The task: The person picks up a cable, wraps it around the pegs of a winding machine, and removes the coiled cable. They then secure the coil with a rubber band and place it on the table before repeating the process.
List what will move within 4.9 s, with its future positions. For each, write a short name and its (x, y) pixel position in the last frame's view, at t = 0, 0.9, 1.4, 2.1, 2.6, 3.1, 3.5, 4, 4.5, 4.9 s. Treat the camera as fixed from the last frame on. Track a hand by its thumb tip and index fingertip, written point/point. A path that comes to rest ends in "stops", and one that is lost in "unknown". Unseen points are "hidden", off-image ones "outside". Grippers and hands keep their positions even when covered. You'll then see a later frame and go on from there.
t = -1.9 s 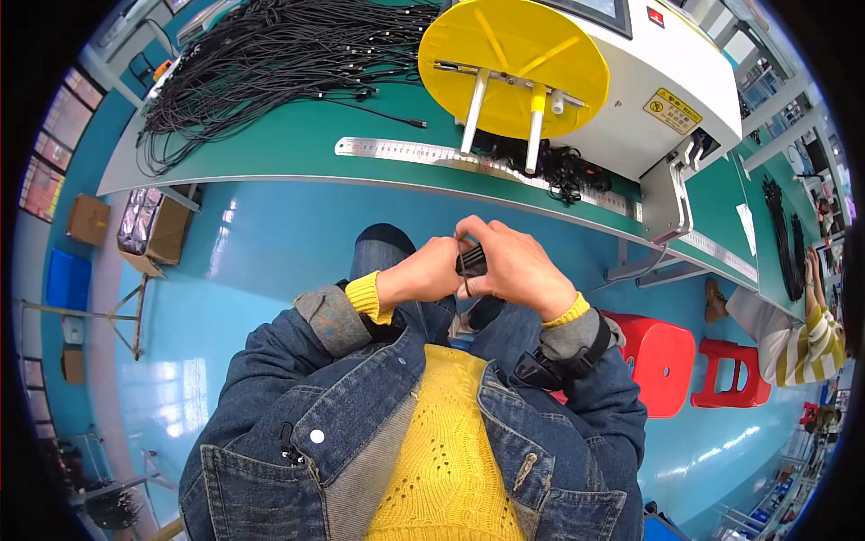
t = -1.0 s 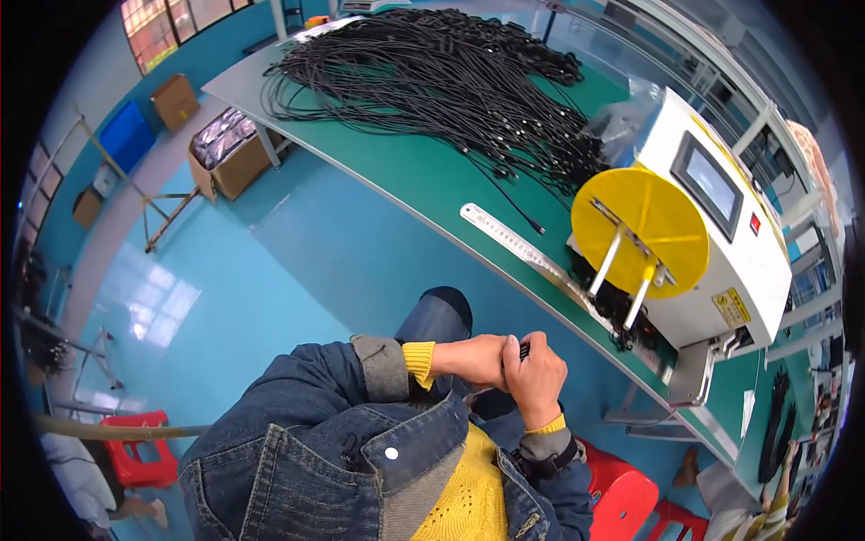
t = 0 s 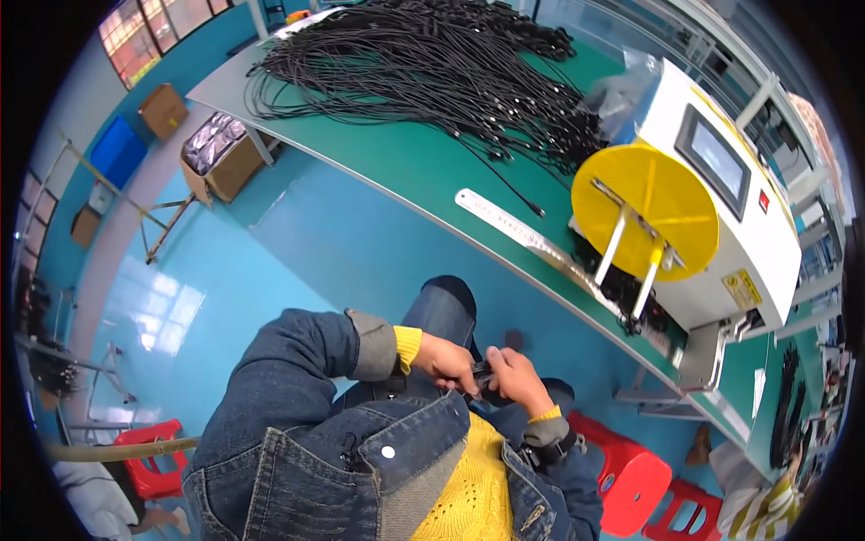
black cable: hidden (420, 120) (428, 185) (449, 274) (620, 272) (630, 234) (635, 225) (619, 223) (627, 253) (635, 263)
left hand: (475, 387)/(469, 386) (409, 119)/(411, 117) (412, 179)/(420, 175) (539, 321)/(566, 299) (607, 266)/(609, 259) (618, 220)/(612, 219) (616, 211)/(611, 211) (596, 215)/(598, 204) (592, 248)/(602, 227) (604, 276)/(625, 244)
right hand: (488, 354)/(496, 366) (511, 378)/(511, 387) (531, 349)/(546, 331) (574, 361)/(584, 367) (647, 320)/(674, 298) (647, 270)/(653, 271) (643, 281)/(642, 297) (576, 352)/(577, 363) (569, 358)/(570, 365) (593, 332)/(598, 337)

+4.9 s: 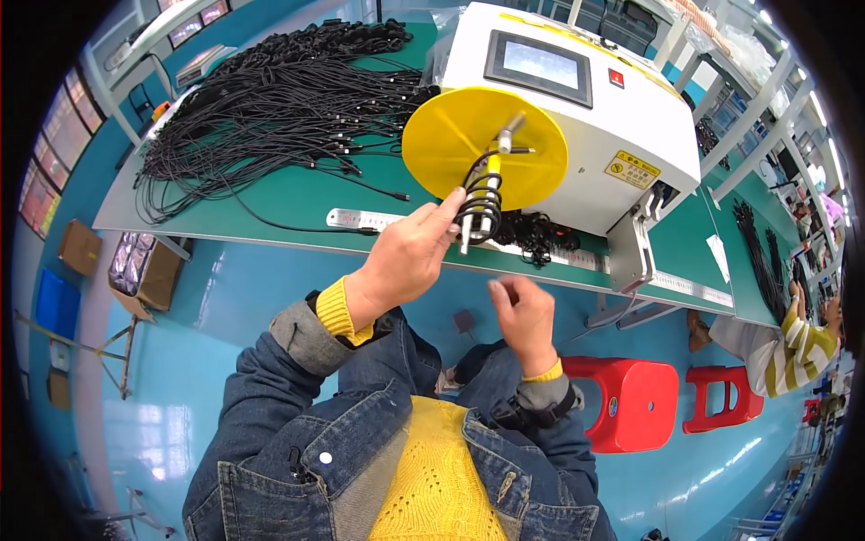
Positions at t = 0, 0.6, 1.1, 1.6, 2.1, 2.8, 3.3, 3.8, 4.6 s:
black cable: (480, 206) (485, 214) (489, 216) (463, 294) (452, 321) (453, 333) (458, 346) (448, 339) (447, 345)
left hand: (456, 233)/(460, 195) (471, 219)/(464, 162) (480, 226)/(474, 212) (459, 315)/(452, 301) (471, 300)/(480, 318) (481, 347)/(458, 356) (474, 363)/(449, 368) (464, 350)/(446, 364) (450, 374)/(441, 373)
right hand: (491, 285)/(500, 287) (476, 228)/(525, 181) (480, 222)/(511, 205) (460, 302)/(478, 288) (463, 308)/(468, 295) (460, 333)/(468, 320) (448, 344)/(456, 329) (448, 336)/(448, 325) (454, 344)/(452, 327)

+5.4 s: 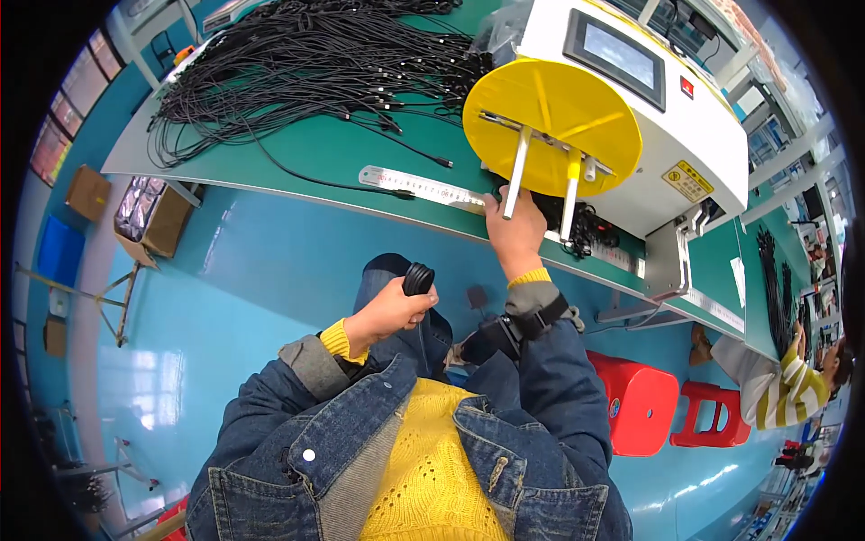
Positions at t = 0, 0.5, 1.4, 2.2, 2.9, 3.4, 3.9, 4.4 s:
black cable: (418, 280) (432, 253) (439, 241) (470, 291) (478, 302) (469, 321) (468, 310) (461, 308)
black rubber band: hidden hidden (470, 278) (476, 294) (483, 307) hidden hidden hidden
left hand: (437, 299)/(432, 301) (456, 274)/(449, 277) (464, 262)/(460, 256) (469, 324)/(476, 319) (472, 316)/(480, 308) (469, 354)/(468, 352) (475, 332)/(465, 316) (462, 328)/(467, 303)
right hand: (493, 197)/(501, 195) (488, 191)/(498, 194) (482, 286)/(471, 290) (474, 321)/(476, 301) (495, 282)/(497, 296) (473, 312)/(480, 306) (449, 311)/(468, 302) (437, 312)/(460, 302)

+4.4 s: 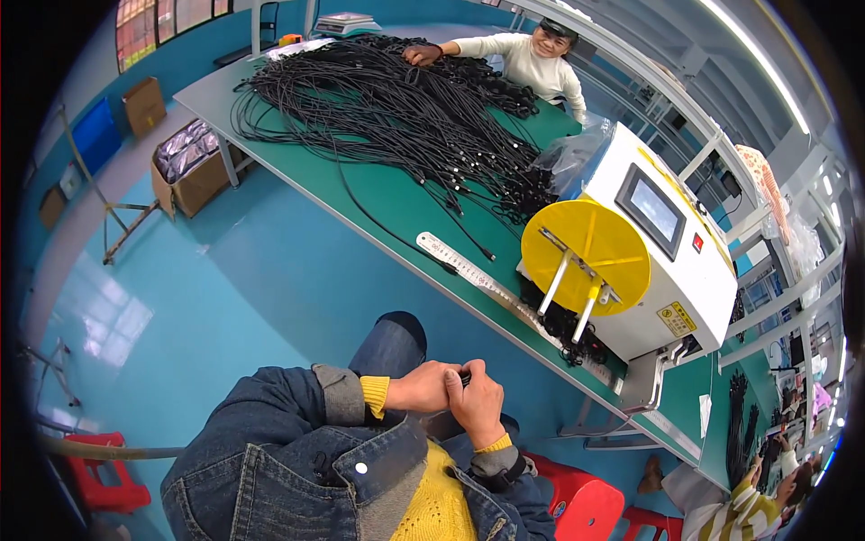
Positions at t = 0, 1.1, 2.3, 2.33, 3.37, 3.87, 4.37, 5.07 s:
black cable: (464, 377) (467, 376) (420, 385) (419, 384) (420, 388) (427, 372) (436, 32) hidden
left hand: (457, 395)/(467, 376) (454, 393)/(450, 391) (421, 400)/(400, 401) (420, 399)/(399, 400) (423, 405)/(401, 407) (428, 391)/(407, 393) (435, 53)/(441, 60) (374, 194)/(379, 183)
right hand: (445, 373)/(466, 372) (456, 368)/(465, 373) (425, 413)/(433, 419) (424, 414)/(433, 419) (437, 423)/(440, 429) (438, 424)/(440, 430) (441, 425)/(440, 433) (437, 420)/(434, 427)

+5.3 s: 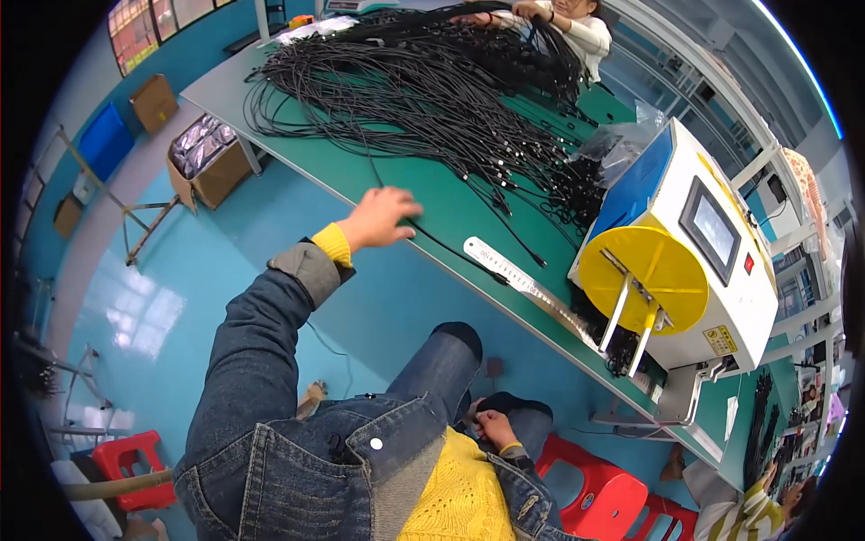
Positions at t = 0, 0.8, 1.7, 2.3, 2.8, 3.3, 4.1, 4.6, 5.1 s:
black cable: (409, 220) (537, 416) (634, 375) (646, 298) (643, 299) (647, 344) (655, 353) (646, 353) (652, 360)
left hand: (405, 213)/(411, 203) (521, 404)/(515, 395) (607, 363)/(609, 357) (600, 271)/(605, 266) (585, 275)/(591, 266) (591, 311)/(604, 295) (617, 345)/(630, 300) (612, 339)/(630, 293) (607, 340)/(631, 314)
right hand: (477, 413)/(474, 419) (585, 450)/(599, 425) (643, 392)/(650, 386) (639, 323)/(643, 327) (585, 395)/(585, 399) (564, 401)/(563, 405) (612, 344)/(620, 353) (608, 341)/(660, 315) (612, 343)/(630, 337)

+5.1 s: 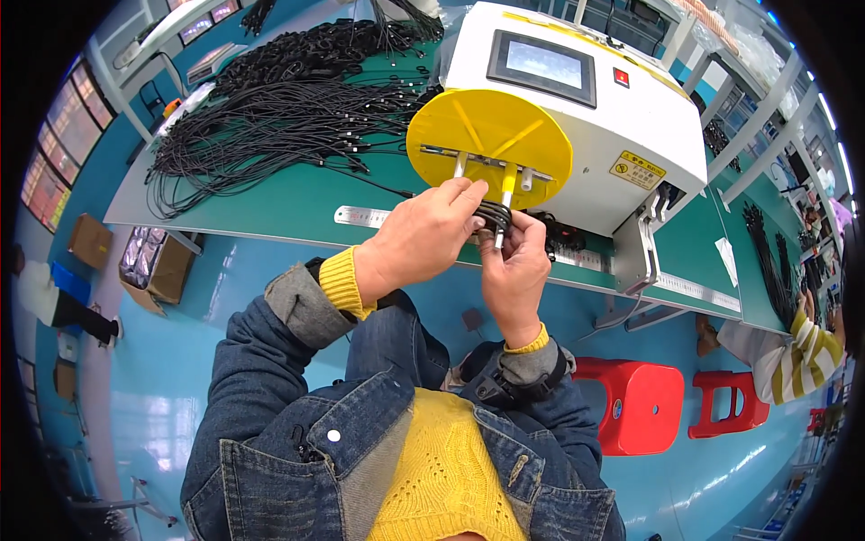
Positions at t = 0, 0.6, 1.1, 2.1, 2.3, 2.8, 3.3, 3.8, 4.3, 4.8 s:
black cable: (492, 216) (485, 214) (497, 224) (438, 333) (442, 333) (422, 344) (426, 348) (428, 352) (429, 349) (429, 318)
left hand: (473, 229)/(483, 189) (465, 227)/(465, 175) (476, 236)/(463, 216) (453, 356)/(458, 334) (450, 359)/(441, 343) (447, 349)/(439, 359) (450, 349)/(442, 367) (445, 370)/(442, 374) (443, 371)/(441, 374) (442, 340)/(440, 343)
right hand: (487, 230)/(509, 215) (490, 230)/(506, 217) (490, 229)/(514, 221) (442, 331)/(446, 315) (446, 335)/(448, 319) (442, 332)/(447, 320) (445, 338)/(448, 329) (442, 350)/(449, 337) (443, 339)/(451, 331) (440, 336)/(451, 318)

